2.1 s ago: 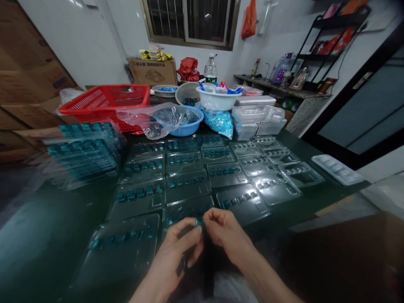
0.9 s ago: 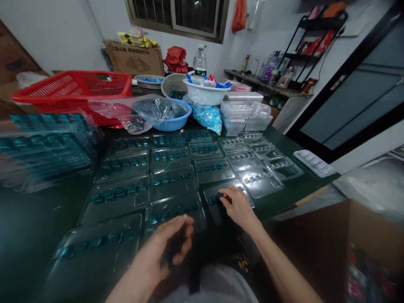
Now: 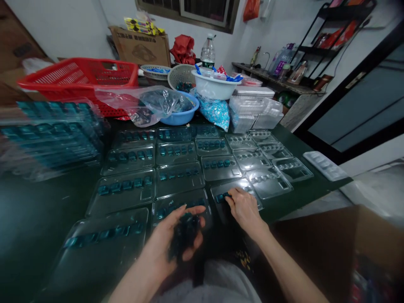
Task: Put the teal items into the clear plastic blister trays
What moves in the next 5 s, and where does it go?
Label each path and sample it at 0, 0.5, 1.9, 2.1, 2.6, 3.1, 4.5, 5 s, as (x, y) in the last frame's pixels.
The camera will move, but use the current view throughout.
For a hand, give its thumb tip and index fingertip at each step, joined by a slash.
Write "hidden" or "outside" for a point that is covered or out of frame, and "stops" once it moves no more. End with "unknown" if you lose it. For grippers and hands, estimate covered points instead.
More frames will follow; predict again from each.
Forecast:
teal plastic piece: hidden hidden (216, 221) (236, 198) (233, 191) hidden (235, 192) (235, 192)
teal plastic piece: hidden hidden hidden hidden hidden (203, 216) (210, 216) (209, 222)
handful of teal plastic pieces: (184, 235) (189, 247) (201, 248) (198, 240) (190, 233) (188, 234) (192, 248) hidden
left hand: (186, 208)/(202, 210) (191, 210)/(208, 223) (212, 217)/(218, 228) (209, 213)/(217, 213) (199, 212)/(206, 203) (196, 218)/(205, 204) (205, 216)/(207, 216) (206, 219)/(205, 216)
right hand: (230, 197)/(229, 197) (203, 233)/(190, 225) (222, 231)/(216, 222) (239, 205)/(235, 199) (238, 190)/(234, 189) (232, 203)/(225, 188) (216, 222)/(211, 219) (215, 221)/(212, 224)

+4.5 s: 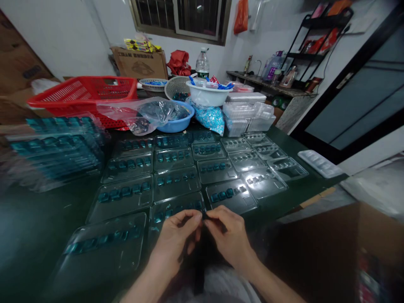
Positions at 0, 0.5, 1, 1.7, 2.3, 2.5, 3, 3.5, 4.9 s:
teal plastic piece: (204, 216) (203, 222) (205, 222) (200, 221) (210, 229) (212, 230) (238, 189) (236, 190) (235, 192)
handful of teal plastic pieces: (187, 247) hidden hidden hidden hidden hidden (186, 236) (182, 241) hidden
left hand: (199, 216)/(202, 216) (200, 218)/(200, 216) (203, 220)/(201, 218) (200, 220)/(205, 223) (206, 227)/(209, 224) (208, 229)/(215, 226) (194, 213)/(201, 205) (194, 210)/(199, 219) (203, 223)/(201, 225)
right hand: (210, 221)/(205, 219) (209, 220)/(206, 223) (209, 223)/(204, 225) (210, 228)/(204, 222) (215, 235)/(213, 226) (215, 233)/(214, 226) (242, 189)/(241, 188) (237, 187)/(241, 190) (208, 231)/(201, 230)

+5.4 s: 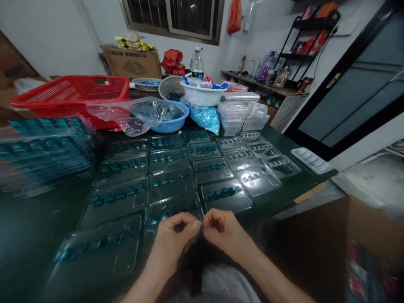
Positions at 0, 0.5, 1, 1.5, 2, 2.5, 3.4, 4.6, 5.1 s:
teal plastic piece: (201, 226) (202, 226) (205, 223) (239, 188) (234, 190) stops
teal plastic piece: hidden hidden hidden hidden hidden hidden (218, 209) (248, 175) (241, 177)
handful of teal plastic pieces: hidden hidden (188, 252) (187, 241) (180, 225) (181, 216) hidden (207, 207) (203, 205)
left hand: (198, 222)/(197, 231) (198, 222)/(197, 236) (201, 219)/(207, 234) (199, 213)/(206, 219) (188, 201)/(196, 203) (181, 196)/(186, 195) (218, 215)/(216, 214) (215, 189)/(219, 190) (209, 187)/(215, 188)
right hand: (204, 230)/(206, 231) (203, 223)/(207, 226) (214, 229)/(211, 222) (243, 186)/(242, 184) (239, 189)/(241, 176) (195, 226)/(188, 214) (223, 212)/(221, 207) (252, 174)/(248, 172) (249, 177)/(244, 178)

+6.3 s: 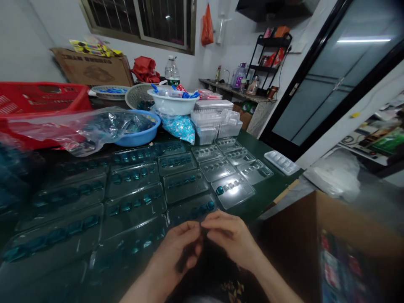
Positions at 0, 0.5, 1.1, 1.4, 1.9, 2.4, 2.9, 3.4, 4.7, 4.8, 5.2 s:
teal plastic piece: (203, 229) (228, 185) (226, 186) (226, 187) (225, 189) (210, 205) (205, 218) (229, 188) (223, 189) stops
teal plastic piece: hidden hidden hidden hidden hidden hidden hidden hidden (194, 225) (194, 224) (208, 220)
handful of teal plastic pieces: (186, 256) (179, 249) (173, 246) (174, 246) (176, 244) (192, 244) (191, 247) (188, 243) (185, 236) (185, 235) (190, 250)
left hand: (202, 228)/(203, 233) (194, 224)/(198, 227) (187, 223)/(190, 226) (188, 223)/(191, 228) (189, 220)/(193, 222) (205, 214)/(206, 205) (204, 214)/(204, 231) (198, 213)/(207, 219) unknown
right hand: (210, 234)/(201, 229) (229, 184)/(228, 184) (227, 181)/(225, 181) (227, 181)/(227, 183) (226, 185)/(225, 186) (216, 202)/(213, 200) (208, 220)/(207, 217) (232, 187)/(231, 186) (201, 233)/(195, 231) (202, 231)/(196, 229) (213, 220)/(207, 218)

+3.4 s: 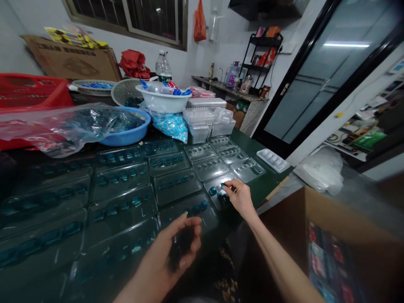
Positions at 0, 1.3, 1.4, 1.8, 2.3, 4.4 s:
teal plastic piece: hidden (187, 227) (186, 227) (200, 222) (196, 228) hidden
handful of teal plastic pieces: (180, 247) (176, 239) (176, 239) (182, 254) hidden (36, 280)
right hand: (226, 186)/(225, 185) (193, 235)/(187, 233) (194, 234)/(189, 231) (206, 221)/(199, 219) (198, 231)/(193, 222) (62, 106)/(47, 74)

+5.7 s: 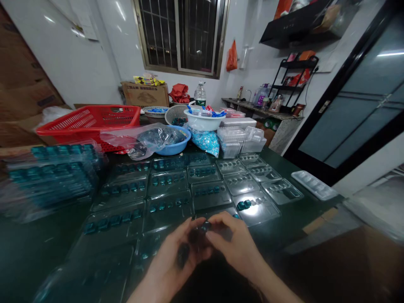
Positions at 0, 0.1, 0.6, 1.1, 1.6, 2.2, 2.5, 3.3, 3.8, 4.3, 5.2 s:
teal plastic piece: (206, 226) (207, 225) (208, 235) (212, 239) (217, 247) (233, 238) (242, 232) (259, 198) (255, 198) (255, 199) (261, 199)
handful of teal plastic pieces: (184, 253) (184, 261) hidden hidden hidden hidden hidden (216, 243) (217, 243) (215, 244) (228, 250)
left hand: (196, 222)/(203, 220) (199, 227)/(202, 221) (208, 239)/(209, 234) (210, 239)/(210, 239) (213, 250)/(224, 243) (228, 238)/(228, 238) (236, 231)/(237, 246) (223, 228)/(224, 221) (225, 226)/(229, 224) (224, 227)/(229, 227) (230, 220)/(237, 217)
right hand: (211, 233)/(208, 228) (211, 232)/(209, 226) (212, 240)/(208, 241) (216, 245)/(214, 251) (221, 251)/(220, 256) (234, 246)/(232, 237) (244, 242)/(240, 233) (261, 198)/(259, 196) (254, 197)/(254, 200) (260, 201)/(253, 195) (241, 240)/(238, 233)

